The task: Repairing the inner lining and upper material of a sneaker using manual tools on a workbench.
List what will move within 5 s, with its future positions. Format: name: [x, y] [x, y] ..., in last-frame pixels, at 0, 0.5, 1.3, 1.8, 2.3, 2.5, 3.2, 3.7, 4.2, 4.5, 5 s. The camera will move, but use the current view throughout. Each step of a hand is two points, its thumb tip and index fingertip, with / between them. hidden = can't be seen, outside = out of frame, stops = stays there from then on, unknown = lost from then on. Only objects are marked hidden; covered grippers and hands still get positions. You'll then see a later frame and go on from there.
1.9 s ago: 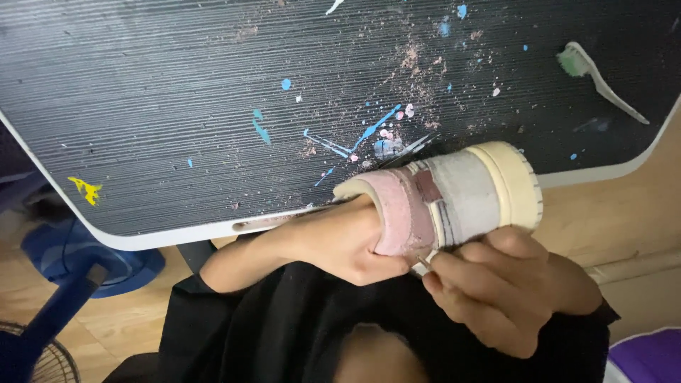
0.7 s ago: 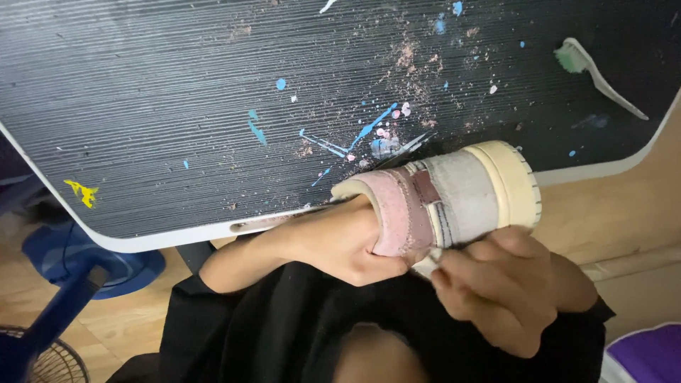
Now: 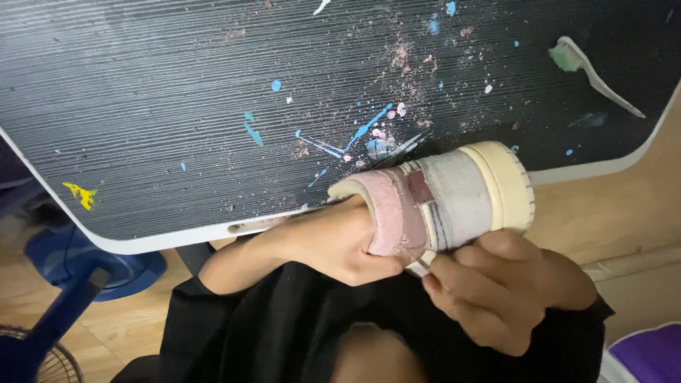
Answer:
right hand: [424, 281]/[456, 293] [420, 283]/[442, 284] [433, 283]/[448, 280] [434, 275]/[449, 283] [427, 285]/[447, 282] [426, 280]/[452, 282] [421, 279]/[450, 290] [423, 284]/[450, 291] [423, 286]/[445, 289] stops

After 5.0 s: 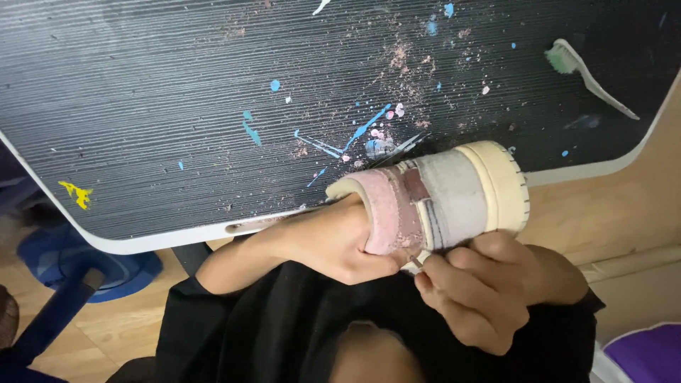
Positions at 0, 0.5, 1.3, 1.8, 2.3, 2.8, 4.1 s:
thin metal scraping tool: [418, 264] [428, 263] [434, 256] [431, 255] [430, 258] [431, 258] [419, 264]
right hand: [420, 282]/[440, 290] [426, 279]/[451, 288] [433, 281]/[459, 291] [432, 280]/[456, 289] [427, 277]/[452, 288] [428, 279]/[453, 288] [424, 279]/[441, 288]

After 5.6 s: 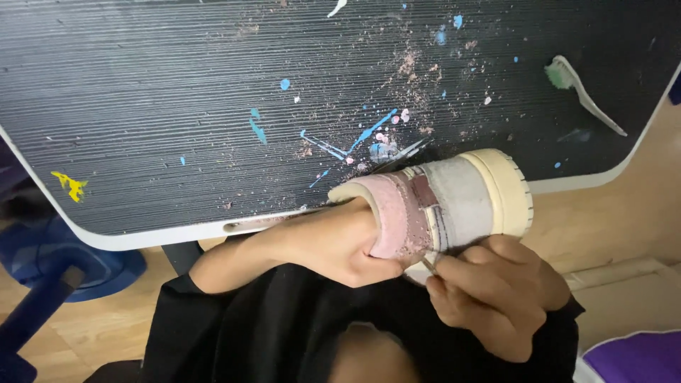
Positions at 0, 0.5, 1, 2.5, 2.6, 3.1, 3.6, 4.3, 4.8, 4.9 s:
thin metal scraping tool: [429, 266] [425, 268] [425, 266] [423, 274] [429, 261] [432, 258] [436, 256] [444, 257] [445, 257] [437, 261]
left hand: [399, 255]/[401, 257] [400, 255]/[410, 255] [399, 255]/[402, 254] [398, 256]/[402, 255] [400, 257]/[406, 260] [399, 255]/[397, 259] [400, 255]/[393, 256] [403, 254]/[397, 257] [414, 256]/[403, 256] [411, 255]/[403, 256]
right hand: [431, 274]/[435, 285] [424, 278]/[441, 287] [424, 278]/[447, 294] [424, 280]/[450, 294] [433, 275]/[442, 290] [438, 278]/[449, 292] [438, 278]/[448, 281] [450, 273]/[456, 286] [454, 273]/[453, 287] [446, 276]/[452, 290]

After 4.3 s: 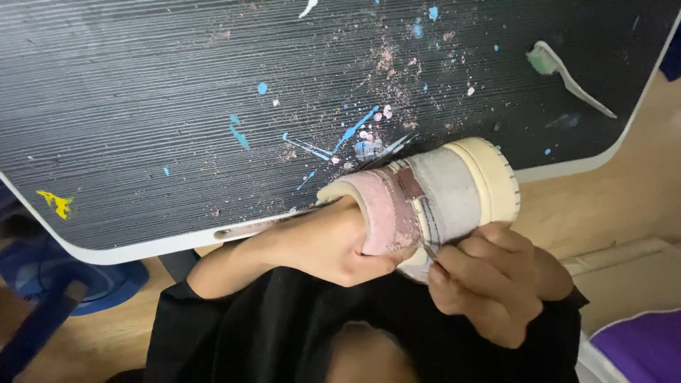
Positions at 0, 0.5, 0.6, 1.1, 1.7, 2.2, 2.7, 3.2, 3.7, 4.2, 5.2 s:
thin metal scraping tool: [432, 254] [432, 254] [425, 258] [424, 255] [421, 265] [430, 261] stops
right hand: [438, 270]/[445, 282] [441, 269]/[442, 284] [434, 273]/[443, 287] [425, 275]/[440, 281] [431, 274]/[441, 285] [430, 276]/[445, 288] [440, 280]/[444, 287] [439, 271]/[448, 288] [443, 271]/[445, 287] [440, 276]/[444, 284] [440, 270]/[446, 288]

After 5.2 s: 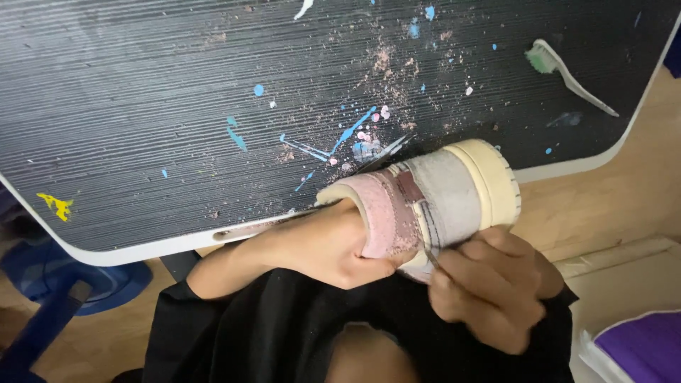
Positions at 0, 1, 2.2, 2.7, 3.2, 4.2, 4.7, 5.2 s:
pink, grey and cream sneaker: [425, 202] [422, 203] [424, 204] [424, 204] [423, 204] [424, 204] [426, 227] [428, 219]
thin metal scraping tool: [432, 259] [423, 266] [426, 263] [424, 262] [424, 264] [465, 273] [472, 275] [468, 267]
left hand: [395, 256]/[396, 255] [389, 258]/[395, 256] [391, 255]/[387, 255] [392, 255]/[388, 254] [395, 254]/[390, 258] [409, 245]/[388, 230] [370, 193]/[351, 250] [422, 235]/[355, 243]
right hand: [437, 271]/[444, 288] [434, 280]/[461, 303] [430, 281]/[446, 289] [428, 278]/[454, 299] [432, 282]/[457, 300] [451, 257]/[478, 276] [467, 271]/[495, 282] [468, 264]/[497, 272]

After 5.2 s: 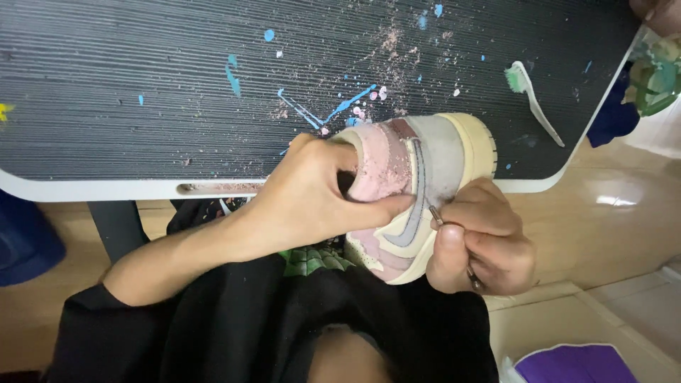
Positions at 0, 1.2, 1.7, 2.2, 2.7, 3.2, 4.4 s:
pink, grey and cream sneaker: [417, 186] [409, 176] [409, 175] [409, 177] [409, 176] [414, 177] [400, 192]
thin metal scraping tool: [449, 234] [406, 217] [423, 222] [405, 222] [398, 228] [403, 239] [447, 243]
left hand: [408, 204]/[341, 202] [390, 172]/[317, 189] [395, 183]/[323, 199] [385, 167]/[320, 193] [386, 170]/[315, 192] [378, 213]/[338, 212] [371, 168]/[327, 190]
right hand: [452, 228]/[473, 241] [411, 225]/[425, 243] [426, 228]/[441, 242] [411, 231]/[425, 247] [403, 241]/[419, 250] [411, 249]/[429, 262] [437, 218]/[464, 250]

